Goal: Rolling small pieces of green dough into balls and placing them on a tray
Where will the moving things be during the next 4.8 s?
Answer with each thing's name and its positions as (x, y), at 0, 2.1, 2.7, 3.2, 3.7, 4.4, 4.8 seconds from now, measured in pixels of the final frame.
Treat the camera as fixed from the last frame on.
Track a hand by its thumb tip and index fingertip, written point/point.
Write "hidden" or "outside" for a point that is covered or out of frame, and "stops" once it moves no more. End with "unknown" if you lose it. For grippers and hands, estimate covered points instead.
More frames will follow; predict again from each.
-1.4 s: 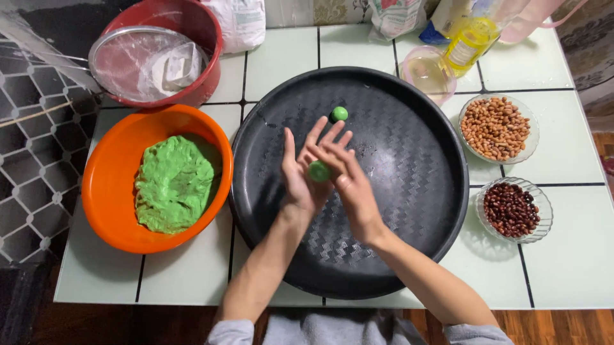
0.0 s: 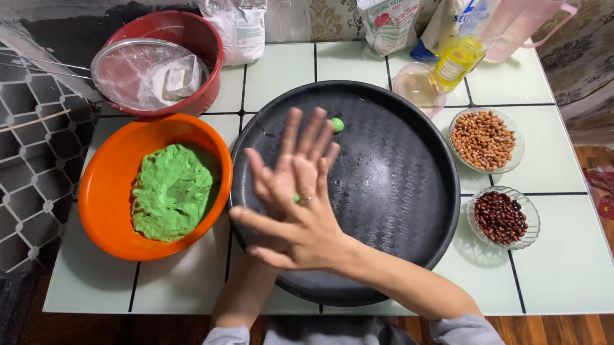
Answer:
green dough ball: (297, 198) (308, 193) hidden hidden (303, 181) (323, 174) (348, 156)
left hand: (248, 151)/(298, 114) (252, 154)/(296, 118) (270, 168)/(299, 127) (285, 157)/(327, 132) (279, 150)/(303, 144) (301, 143)/(328, 136) (315, 162)/(322, 149)
right hand: (255, 244)/(243, 203) (286, 199)/(287, 147) (263, 230)/(259, 181) (271, 196)/(274, 143) (332, 192)/(323, 159) (314, 192)/(321, 161) (339, 163)/(344, 146)

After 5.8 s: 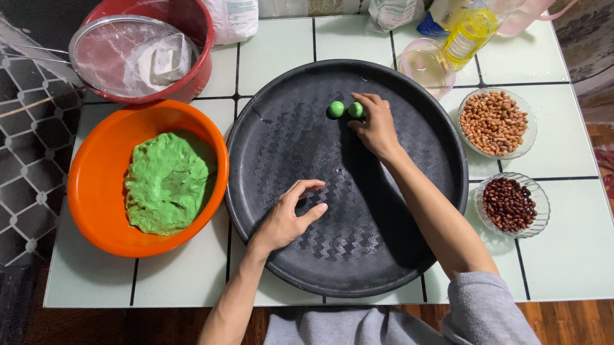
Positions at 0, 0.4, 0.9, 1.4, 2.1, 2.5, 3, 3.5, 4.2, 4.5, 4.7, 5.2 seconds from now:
left hand: (325, 207)/(324, 185) (324, 208)/(326, 185) (326, 212)/(329, 188) (330, 219)/(332, 193) (331, 222)/(331, 197) (308, 208)/(313, 187) (194, 199)/(204, 160) (189, 169)/(184, 158) (199, 171)/(187, 167) (173, 168)/(170, 161) (183, 176)/(194, 170) (188, 179)/(183, 175)
right hand: (351, 124)/(355, 95) (358, 121)/(361, 102) (356, 121)/(359, 103) (363, 145)/(366, 116) (356, 124)/(360, 104) (327, 128)/(328, 124) (231, 171)/(208, 171) (222, 195)/(209, 177) stops

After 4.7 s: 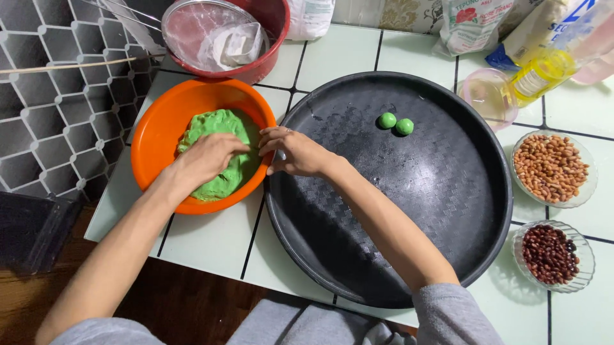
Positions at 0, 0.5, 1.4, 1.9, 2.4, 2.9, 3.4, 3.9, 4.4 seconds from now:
small piece of green dough: hidden hidden hidden (195, 114) (192, 110) (130, 71) (132, 74) (263, 122) (130, 128)
left hand: (237, 150)/(247, 148) (240, 155)/(236, 150) (229, 147)/(231, 142) (203, 117)/(207, 110) (203, 110)/(204, 103) (79, 64)/(113, 47) (32, 106)/(86, 55) (268, 136)/(256, 101) (120, 131)/(116, 118)
right hand: (265, 176)/(258, 157) (264, 176)/(259, 157) (265, 176)/(259, 158) (256, 165)/(251, 143) (220, 144)/(222, 135) (229, 158)/(228, 140) (238, 150)/(227, 113) (259, 134)/(267, 110) (239, 141)/(233, 135)

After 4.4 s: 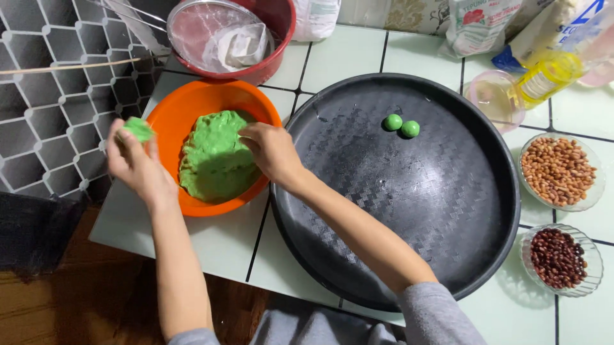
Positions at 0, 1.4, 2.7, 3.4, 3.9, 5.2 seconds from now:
small piece of green dough: (137, 130) (397, 127) (381, 167) (376, 175) (375, 167) (414, 180)
left hand: (127, 133)/(123, 120) (374, 168)/(381, 129) (367, 134)/(349, 101) (361, 145)/(398, 135) (373, 150)/(367, 118) (432, 193)/(409, 121)
right hand: (246, 143)/(240, 138) (392, 133)/(398, 105) (408, 247)/(386, 162) (425, 186)/(414, 157) (448, 170)/(436, 141) (506, 236)/(452, 142)

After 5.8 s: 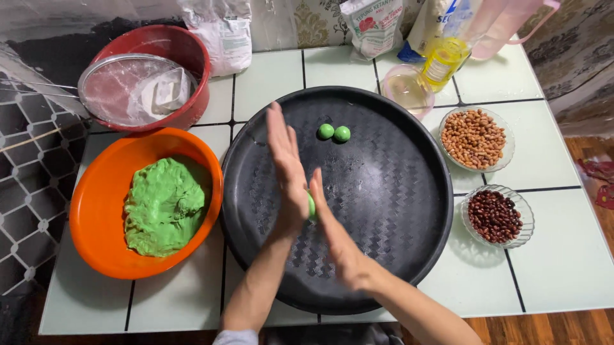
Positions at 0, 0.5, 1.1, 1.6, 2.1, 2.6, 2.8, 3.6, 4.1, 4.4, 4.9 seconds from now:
small piece of green dough: (310, 205) (320, 206) (315, 202) (356, 196) (292, 180) (294, 184) (299, 181) (278, 181) (295, 210) (331, 203) (349, 194)
left hand: (283, 167)/(270, 113) (306, 174)/(285, 117) (300, 193)/(281, 128) (358, 245)/(347, 190) (268, 166)/(305, 167) (274, 156)/(286, 171) (289, 160)/(282, 129) (252, 159)/(274, 135) (255, 161)/(268, 117) (328, 240)/(316, 159) (354, 226)/(347, 160)
right hand: (340, 241)/(315, 178) (349, 245)/(337, 174) (332, 196)/(318, 170) (416, 131)/(373, 94) (394, 145)/(353, 130) (371, 150)/(340, 134) (361, 154)/(340, 126) (385, 176)/(346, 159) (298, 226)/(307, 154) (326, 185)/(353, 112) (399, 130)/(391, 100)

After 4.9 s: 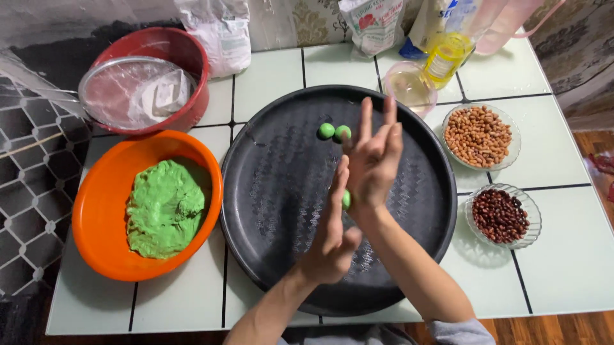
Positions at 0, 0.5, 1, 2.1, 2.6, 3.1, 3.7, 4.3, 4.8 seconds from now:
small piece of green dough: (345, 198) (295, 185) (298, 182) (332, 169) (332, 199) (333, 205) (279, 170) (311, 184) (308, 184)
left hand: (349, 233)/(343, 164) (282, 175)/(295, 154) (282, 173)/(309, 182) (277, 195)/(324, 154) (327, 197)/(323, 147) (308, 239)/(339, 167) (282, 183)/(274, 161) (285, 186)/(321, 156) (290, 179)/(308, 151)
right hand: (397, 132)/(389, 101) (320, 204)/(327, 170) (319, 200)/(331, 164) (332, 191)/(345, 151) (347, 174)/(350, 127) (376, 163)/(411, 110) (390, 158)/(325, 138) (305, 190)/(330, 149) (308, 198)/(306, 164)

